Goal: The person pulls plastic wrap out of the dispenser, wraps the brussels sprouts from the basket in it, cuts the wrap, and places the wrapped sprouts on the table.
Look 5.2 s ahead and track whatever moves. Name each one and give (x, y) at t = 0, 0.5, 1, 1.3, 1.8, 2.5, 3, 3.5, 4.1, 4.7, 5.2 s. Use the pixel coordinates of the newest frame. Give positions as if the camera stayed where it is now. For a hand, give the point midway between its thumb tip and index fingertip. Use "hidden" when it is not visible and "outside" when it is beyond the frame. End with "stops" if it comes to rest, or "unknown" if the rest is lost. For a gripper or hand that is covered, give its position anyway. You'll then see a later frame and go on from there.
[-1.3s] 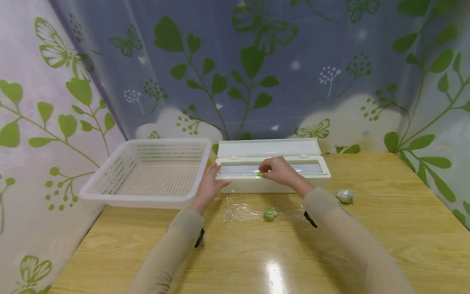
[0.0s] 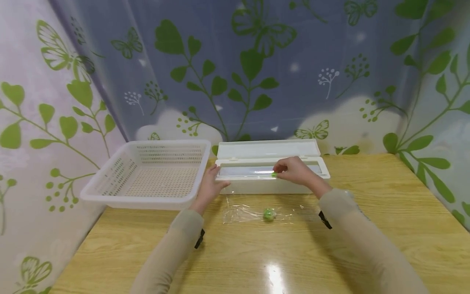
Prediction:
green slide cutter tab: (275, 175) (286, 174) (294, 174) (298, 175) (300, 174) (316, 174) (318, 174) (319, 174) (323, 173) stops
right hand: (273, 173) (284, 172) (292, 173) (295, 172) (297, 172) (312, 172) (314, 172) (315, 172) (320, 172) (318, 171) (311, 176)

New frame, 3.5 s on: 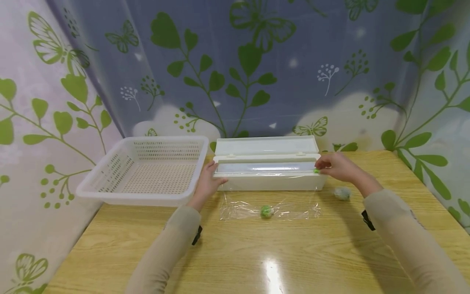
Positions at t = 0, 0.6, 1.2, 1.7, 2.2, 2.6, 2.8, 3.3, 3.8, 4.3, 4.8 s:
left hand: (223, 169) (223, 169) (225, 172) (234, 188) (233, 196) (233, 198) (232, 199) (229, 212) (226, 208) (225, 210) (226, 203)
right hand: (313, 169) (318, 169) (316, 168) (309, 174) (307, 178) (309, 178) (311, 184) (316, 202) (309, 201) (308, 205) (314, 202)

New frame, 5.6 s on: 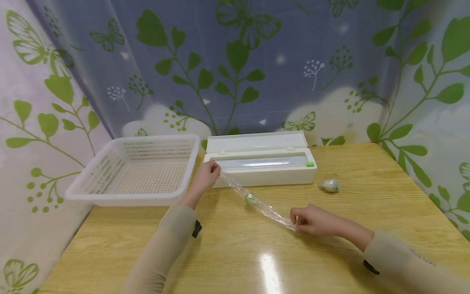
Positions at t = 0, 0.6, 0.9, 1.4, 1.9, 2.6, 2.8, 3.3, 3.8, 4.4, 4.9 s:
green brussels sprout: (250, 198) (255, 208) (257, 212) (257, 212) (257, 212) (257, 209) (257, 209) (256, 207) (256, 207) stops
clear plastic wrap sheet: (255, 203) (256, 211) (258, 213) (259, 216) (258, 216) (258, 212) stops
left hand: (221, 168) (242, 164) (248, 167) (246, 166) (250, 205) (252, 206) (254, 207) (257, 205) stops
right hand: (293, 223) (278, 255) (276, 258) (275, 238) (267, 211) (261, 206) stops

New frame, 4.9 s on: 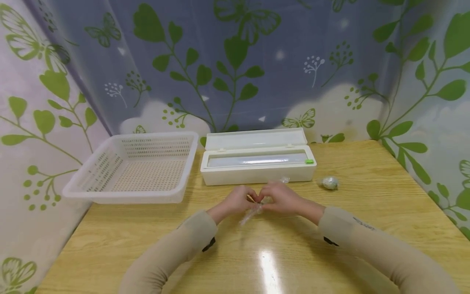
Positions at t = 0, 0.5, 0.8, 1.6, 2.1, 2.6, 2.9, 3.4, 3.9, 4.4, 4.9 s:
clear plastic wrap sheet: (258, 207) (258, 207) (261, 209) (261, 214) (260, 208) (261, 209) (261, 206) (260, 207) (263, 209) (265, 210) (271, 216)

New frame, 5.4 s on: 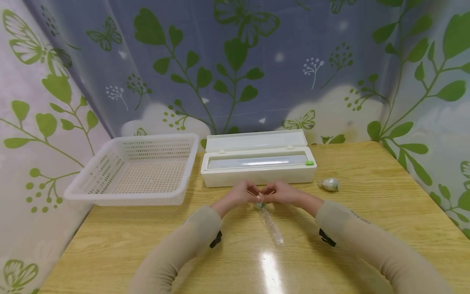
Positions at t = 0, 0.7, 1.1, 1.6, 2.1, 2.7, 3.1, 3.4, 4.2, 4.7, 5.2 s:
green brussels sprout: (260, 203) (260, 201) (261, 199) (263, 202) (263, 201) (264, 200) (265, 207) (264, 209) (268, 216) (265, 204) (264, 201)
clear plastic wrap sheet: (265, 216) (263, 212) (263, 209) (265, 212) (264, 209) (265, 206) (265, 209) (265, 211) (268, 216) (265, 204) (264, 201)
left hand: (260, 195) (258, 193) (258, 193) (260, 200) (259, 195) (259, 197) (260, 203) (260, 204) (265, 210) (262, 197) (261, 199)
right hand: (258, 194) (260, 196) (261, 194) (261, 193) (260, 195) (263, 192) (261, 197) (262, 202) (267, 216) (264, 199) (262, 198)

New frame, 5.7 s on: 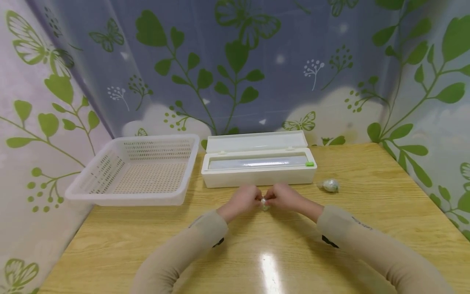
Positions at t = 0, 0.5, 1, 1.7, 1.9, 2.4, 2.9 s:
green brussels sprout: (264, 203) (264, 203) (265, 202) (263, 203) (263, 203) (286, 198) (326, 197)
clear plastic wrap sheet: (264, 203) (264, 203) (265, 202) (263, 203) (263, 203) (286, 198) (326, 197)
left hand: (261, 201) (260, 204) (258, 201) (258, 200) (256, 197) (244, 196) (236, 195)
right hand: (263, 200) (264, 200) (265, 201) (263, 201) (264, 200) (285, 195) (320, 194)

